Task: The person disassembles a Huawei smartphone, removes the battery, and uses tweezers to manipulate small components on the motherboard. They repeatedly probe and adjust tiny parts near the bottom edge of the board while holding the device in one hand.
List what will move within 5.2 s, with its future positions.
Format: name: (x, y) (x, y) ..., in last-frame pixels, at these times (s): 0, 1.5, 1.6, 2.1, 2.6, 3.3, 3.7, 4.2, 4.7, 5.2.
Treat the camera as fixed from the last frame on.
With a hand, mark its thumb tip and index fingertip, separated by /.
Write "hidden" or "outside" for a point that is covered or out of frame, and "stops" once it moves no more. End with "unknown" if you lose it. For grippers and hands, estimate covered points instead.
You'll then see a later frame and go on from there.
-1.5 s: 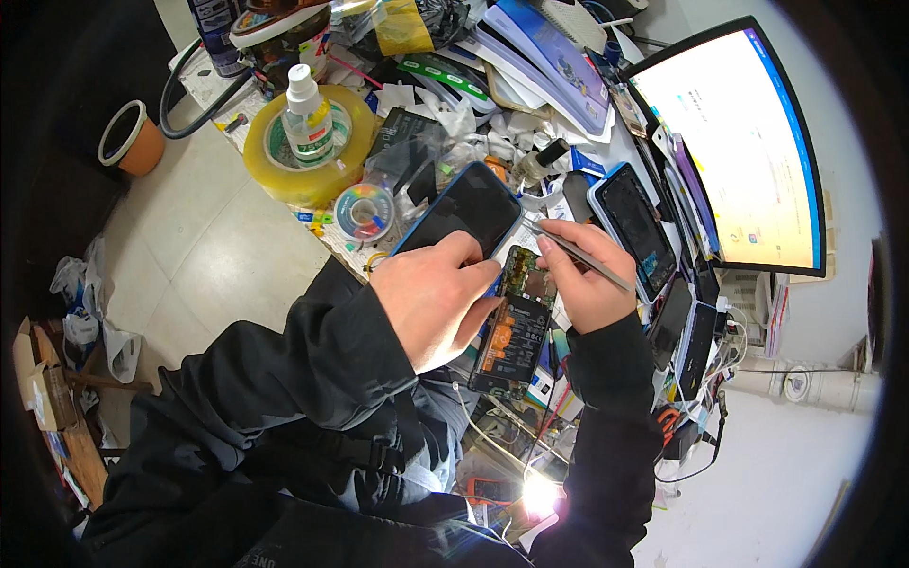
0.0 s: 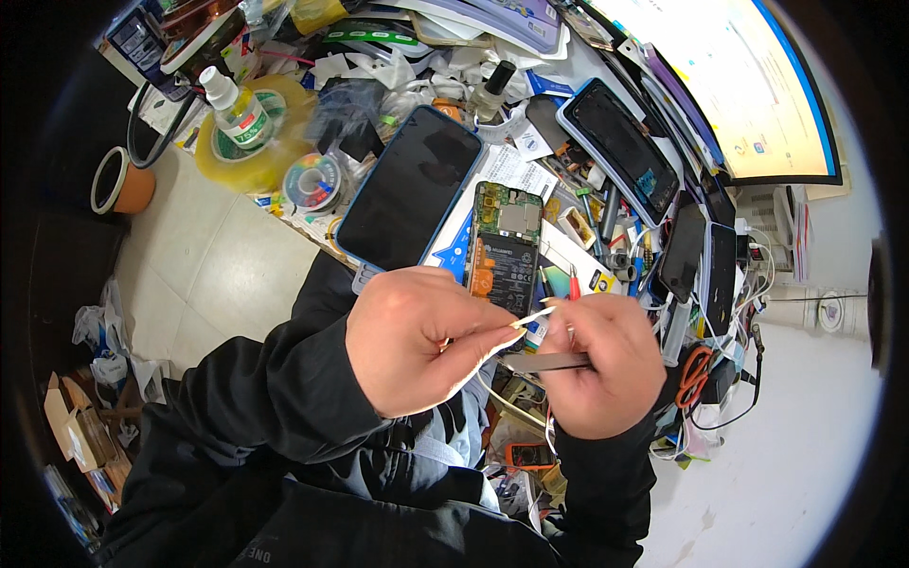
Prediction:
metal tweezers: (547, 362) (501, 449) (502, 450) (507, 441) (505, 434) (501, 436) (495, 436) (486, 437) (443, 391) outside
small white cotton tuft: hidden (454, 376) (455, 377) (458, 374) (445, 370) (450, 373) (437, 371) (427, 371) (351, 329) outside
left hand: (492, 338)/(505, 328) (442, 358)/(454, 374) (445, 359)/(455, 374) (436, 351)/(455, 366) (429, 361)/(444, 370) (432, 369)/(447, 374) (419, 360)/(443, 366) (410, 359)/(432, 366) (334, 322)/(346, 327) outside
right hand: (556, 325)/(564, 302) (483, 474)/(500, 450) (485, 471)/(502, 447) (518, 459)/(508, 440) (521, 458)/(510, 430) (519, 460)/(508, 438) (509, 462)/(504, 441) (501, 461)/(494, 436) (468, 414)/(440, 376) unknown

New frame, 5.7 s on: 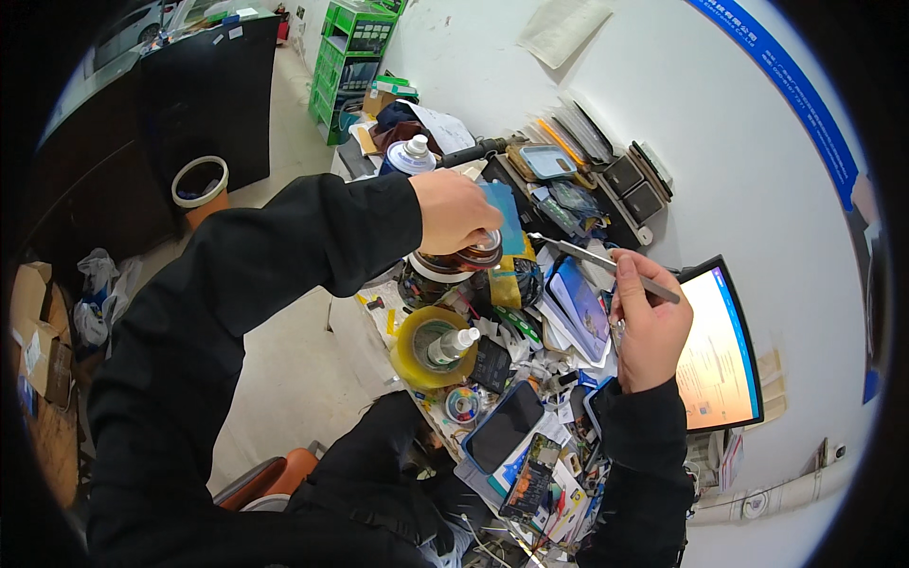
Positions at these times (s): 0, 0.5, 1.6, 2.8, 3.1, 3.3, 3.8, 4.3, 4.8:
metal tweezers: (611, 267) (569, 217) (502, 211) (540, 251) (500, 210) (511, 215) (546, 233) (546, 242) (529, 253)
small white cotton tuft: (537, 236) (494, 224) hidden hidden hidden hidden (480, 223) (490, 215) (470, 226)
small white bottle cap: (487, 240) hidden (395, 287) (392, 264) (385, 257) (389, 263) (400, 239) hidden hidden
left hand: (478, 235)/(473, 228) (476, 209)/(468, 202) (390, 270)/(394, 284) (387, 243)/(384, 265) (387, 258)/(382, 273) (393, 255)/(388, 272) (394, 227)/(391, 236) (430, 198)/(425, 202) (467, 197)/(468, 191)
right hand: (622, 258)/(617, 255) (584, 196)/(590, 196) (497, 199)/(497, 197) (522, 237)/(523, 240) (488, 206)/(495, 202) (508, 196)/(514, 197) (579, 221)/(565, 223) (574, 239)/(559, 239) (566, 250)/(553, 249)

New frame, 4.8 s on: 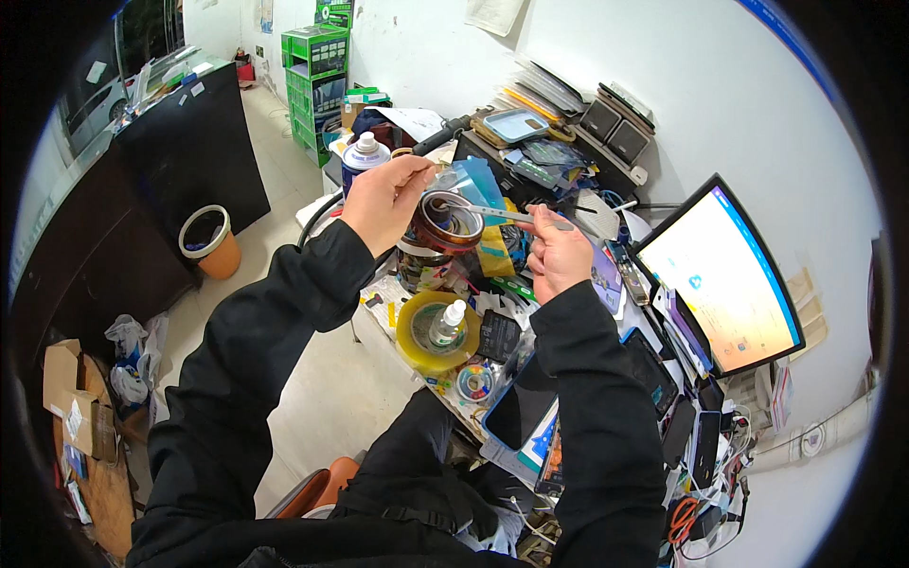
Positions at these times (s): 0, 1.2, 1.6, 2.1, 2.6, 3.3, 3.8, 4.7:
metal tweezers: (508, 216) (553, 549) (543, 542) (584, 541) (567, 551) (563, 543) stops
small white cotton tuft: (443, 204) (511, 520) (506, 515) (572, 516) (549, 524) (544, 513) stops
left hand: (428, 177)/(429, 171) (558, 553)/(566, 554) (549, 544)/(549, 551) (538, 479)/(526, 498) (552, 499)/(541, 511) (551, 496)/(552, 506) (547, 493)/(548, 505) (549, 513)/(553, 508)
right hand: (544, 203)/(533, 206) outside/(569, 559) (549, 555)/(546, 542) (593, 552)/(584, 538) (579, 565)/(574, 550) (571, 555)/(567, 541) (568, 554)/(565, 543) (563, 556)/(567, 543)

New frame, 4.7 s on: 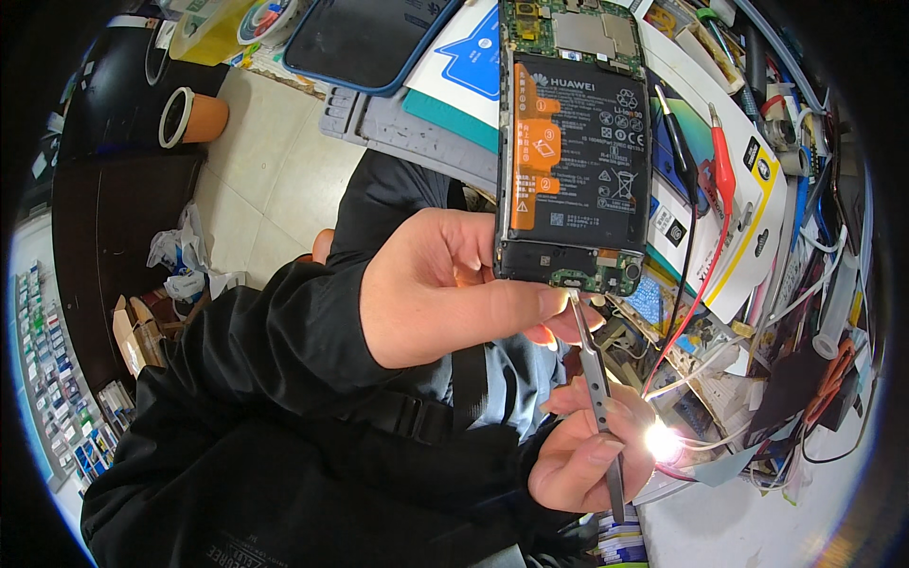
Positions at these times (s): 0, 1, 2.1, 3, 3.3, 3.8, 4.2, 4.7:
metal tweezers: (599, 406) (607, 413) (576, 392) stops
opened Huawei smartphone: (574, 142) (572, 145) (565, 125) (565, 124) (564, 121) (567, 125) stops
left hand: (559, 305)/(585, 286) (560, 307)/(589, 290) (573, 240)/(584, 273) (579, 237)/(587, 275) (579, 240)/(583, 276) (583, 227)/(590, 271) stops
right hand: (594, 443)/(614, 404) (582, 448)/(621, 405) (558, 393)/(591, 361) (564, 404)/(601, 359) (564, 397)/(600, 353) (567, 417)/(602, 333) (573, 418)/(604, 355) (560, 406)/(606, 357)

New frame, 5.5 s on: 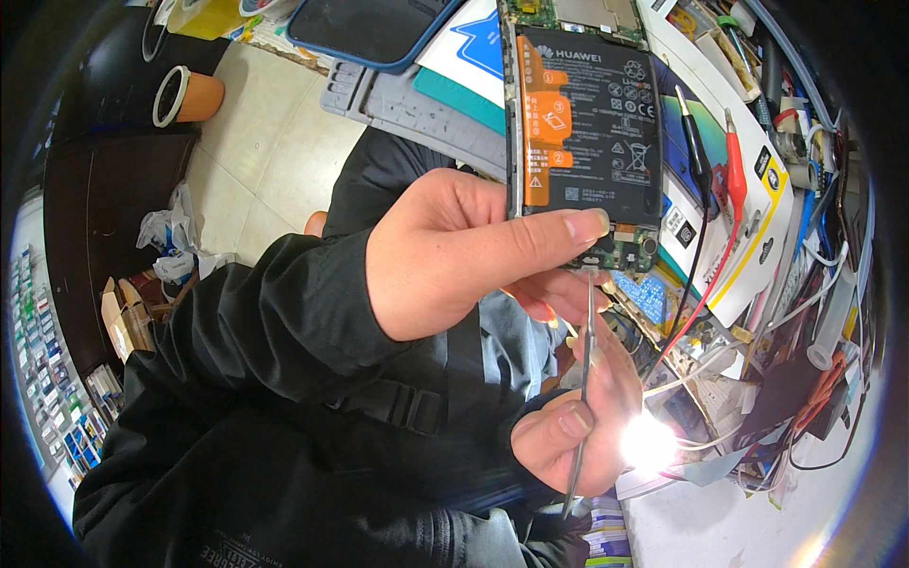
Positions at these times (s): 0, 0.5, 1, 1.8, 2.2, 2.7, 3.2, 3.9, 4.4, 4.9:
left hand: (588, 222)/(594, 260) (585, 219)/(593, 258) (583, 214)/(593, 253) (584, 214)/(591, 255) (589, 213)/(596, 252) (579, 208)/(593, 240) (590, 211)/(602, 247) (588, 206)/(595, 254) stops
right hand: (580, 405)/(608, 340) (579, 407)/(614, 342) (556, 376)/(594, 350) (562, 383)/(595, 345) (564, 373)/(599, 343) (554, 372)/(594, 343) (565, 373)/(602, 330) (564, 373)/(603, 327) (558, 373)/(608, 336) (556, 376)/(604, 335)

